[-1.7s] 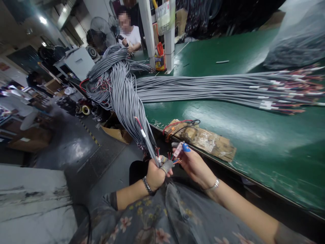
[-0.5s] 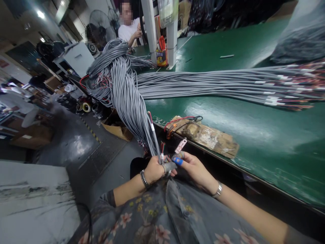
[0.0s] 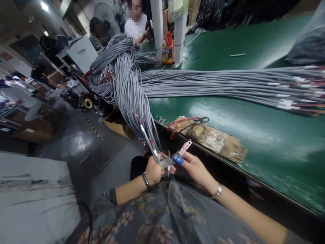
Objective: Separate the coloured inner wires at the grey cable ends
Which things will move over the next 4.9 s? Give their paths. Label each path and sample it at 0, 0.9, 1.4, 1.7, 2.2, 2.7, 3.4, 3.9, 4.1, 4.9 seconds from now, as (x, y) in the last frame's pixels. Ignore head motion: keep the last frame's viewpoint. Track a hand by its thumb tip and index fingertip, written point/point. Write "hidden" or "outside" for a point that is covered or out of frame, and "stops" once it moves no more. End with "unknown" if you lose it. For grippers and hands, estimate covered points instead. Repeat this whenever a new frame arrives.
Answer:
grey cable with white label: (148, 141) (153, 143) (151, 142) (152, 142) (149, 139) (154, 136) (154, 137) (151, 136) (152, 136) (147, 140)
left hand: (173, 157)/(169, 162) (179, 161)/(173, 167) (175, 159)/(171, 164) (177, 160)/(171, 165) (176, 158)/(172, 163) (184, 158)/(178, 162) (183, 160)/(176, 163) (183, 157)/(177, 161) (183, 157)/(176, 161) (177, 158)/(172, 162)
right hand: (174, 157)/(176, 161) (171, 156)/(174, 161) (173, 157)/(175, 160) (173, 156)/(176, 160) (194, 146)/(182, 151) (193, 142)/(183, 154) (193, 138)/(179, 143) (192, 142)/(182, 148) (194, 143)/(182, 150) (190, 142)/(181, 145)

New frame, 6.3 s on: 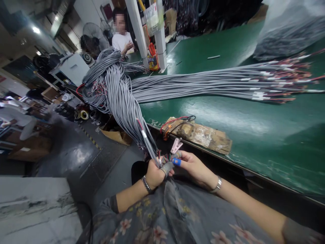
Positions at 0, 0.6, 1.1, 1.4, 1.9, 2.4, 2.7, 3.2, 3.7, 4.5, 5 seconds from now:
left hand: (178, 163)/(172, 169) (173, 161)/(170, 166) (175, 158)/(171, 165) (176, 160)/(174, 165) (178, 157)/(173, 163) (173, 158)/(171, 163) (175, 156)/(171, 161) (172, 159)/(170, 163) (171, 156)/(169, 161) (172, 159)/(171, 162) (175, 160)/(170, 167)
right hand: (172, 160)/(174, 162) (170, 160)/(175, 163) (181, 143)/(174, 151) (182, 140)/(171, 148) (181, 140)/(172, 146) (180, 142)/(174, 147) (182, 139)/(171, 145) (185, 138)/(172, 145) (180, 143)/(174, 149) (173, 156)/(168, 158) (166, 157)/(169, 161)

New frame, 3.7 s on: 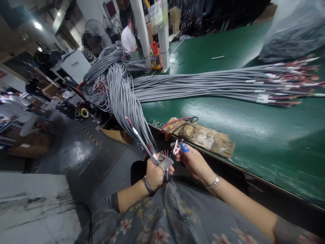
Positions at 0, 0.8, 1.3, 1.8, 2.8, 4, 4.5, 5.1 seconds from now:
grey cable with white label: (143, 143) (144, 145) (148, 146) (148, 146) (145, 140) (159, 169) (137, 172) (54, 229)
grey cable with coloured inner wires: (167, 166) (165, 167) (166, 167) (167, 167) (167, 164) (187, 167) (192, 182) (193, 177)
left hand: (172, 157)/(169, 162) (172, 160)/(171, 163) (176, 161)/(170, 168) (176, 162)/(171, 169) (174, 156)/(171, 161) (183, 184)/(186, 175) (155, 174)/(159, 166) (63, 213)/(66, 205)
right hand: (181, 144)/(175, 150) (174, 157)/(169, 159) (167, 158)/(169, 161) (166, 159)/(169, 162) (181, 141)/(174, 146) (182, 184)/(181, 183) (198, 182)/(194, 179) (198, 177)/(200, 182)

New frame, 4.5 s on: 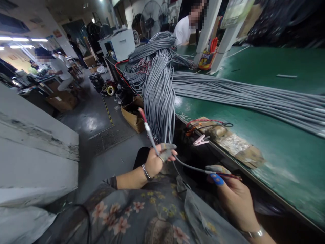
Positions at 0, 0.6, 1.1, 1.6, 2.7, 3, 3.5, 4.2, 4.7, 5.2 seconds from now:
grey cable with white label: (154, 144) (96, 143) (161, 150) (184, 153) (178, 158) (174, 147) (181, 153) (175, 150) (181, 156) (174, 147)
grey cable with coloured inner wires: (202, 171) (204, 169) (192, 166) (198, 163) (186, 158) (183, 156) (185, 159) (185, 158) (186, 160) (183, 156)
left hand: (171, 150)/(175, 147) (104, 136)/(104, 134) (172, 155)/(174, 150) (201, 163)/(191, 167) (197, 170)/(186, 168) (190, 153)/(180, 159) (196, 161)/(184, 166) (190, 156)/(181, 163) (195, 165)/(184, 167) (189, 152)/(181, 157)
right hand: (209, 172)/(204, 170) (210, 170)/(209, 176) (195, 167)/(193, 164) (203, 161)/(200, 165) (185, 155)/(189, 159) (192, 151)/(194, 160) (189, 154)/(185, 155) (202, 152)/(194, 156) (188, 155)/(189, 161) (190, 153)/(191, 159)

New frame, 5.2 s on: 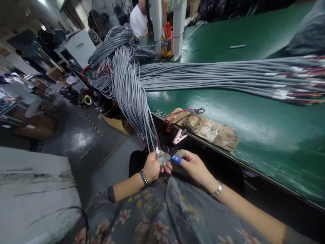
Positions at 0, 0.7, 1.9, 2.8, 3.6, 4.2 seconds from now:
grey cable with white label: (157, 152) (157, 148) (160, 143) (161, 147) (161, 143) (159, 147)
grey cable with coloured inner wires: (168, 159) (168, 156) (170, 155) (171, 157) (171, 153) (169, 154)
left hand: (172, 154)/(167, 160) (171, 152)/(165, 158) (172, 151)/(165, 155) (175, 155)/(168, 160) (176, 148)/(168, 155) (174, 150)/(167, 156)
right hand: (172, 157)/(176, 160) (180, 148)/(175, 154) (183, 134)/(177, 143) (188, 131)/(177, 138) (187, 130)/(176, 137) (186, 132)/(178, 136)

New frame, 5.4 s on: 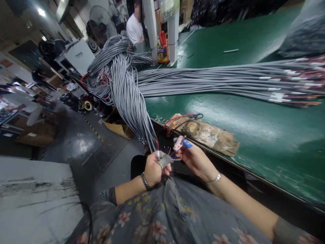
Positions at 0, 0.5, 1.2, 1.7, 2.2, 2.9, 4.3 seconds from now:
grey cable with white label: (158, 154) (162, 152) (158, 153) (159, 152) (159, 153) (157, 149) (166, 163)
left hand: (172, 155)/(167, 161) (173, 153)/(169, 159) (171, 154)/(167, 159) (173, 152)/(167, 158) (172, 154)/(166, 160) (170, 149)/(166, 155) (182, 170)/(173, 174)
right hand: (183, 140)/(177, 142) (183, 139)/(175, 143) (184, 140)/(177, 142) (185, 139)/(175, 140) (190, 138)/(177, 142) (187, 140)/(176, 146) (171, 160)/(173, 163)

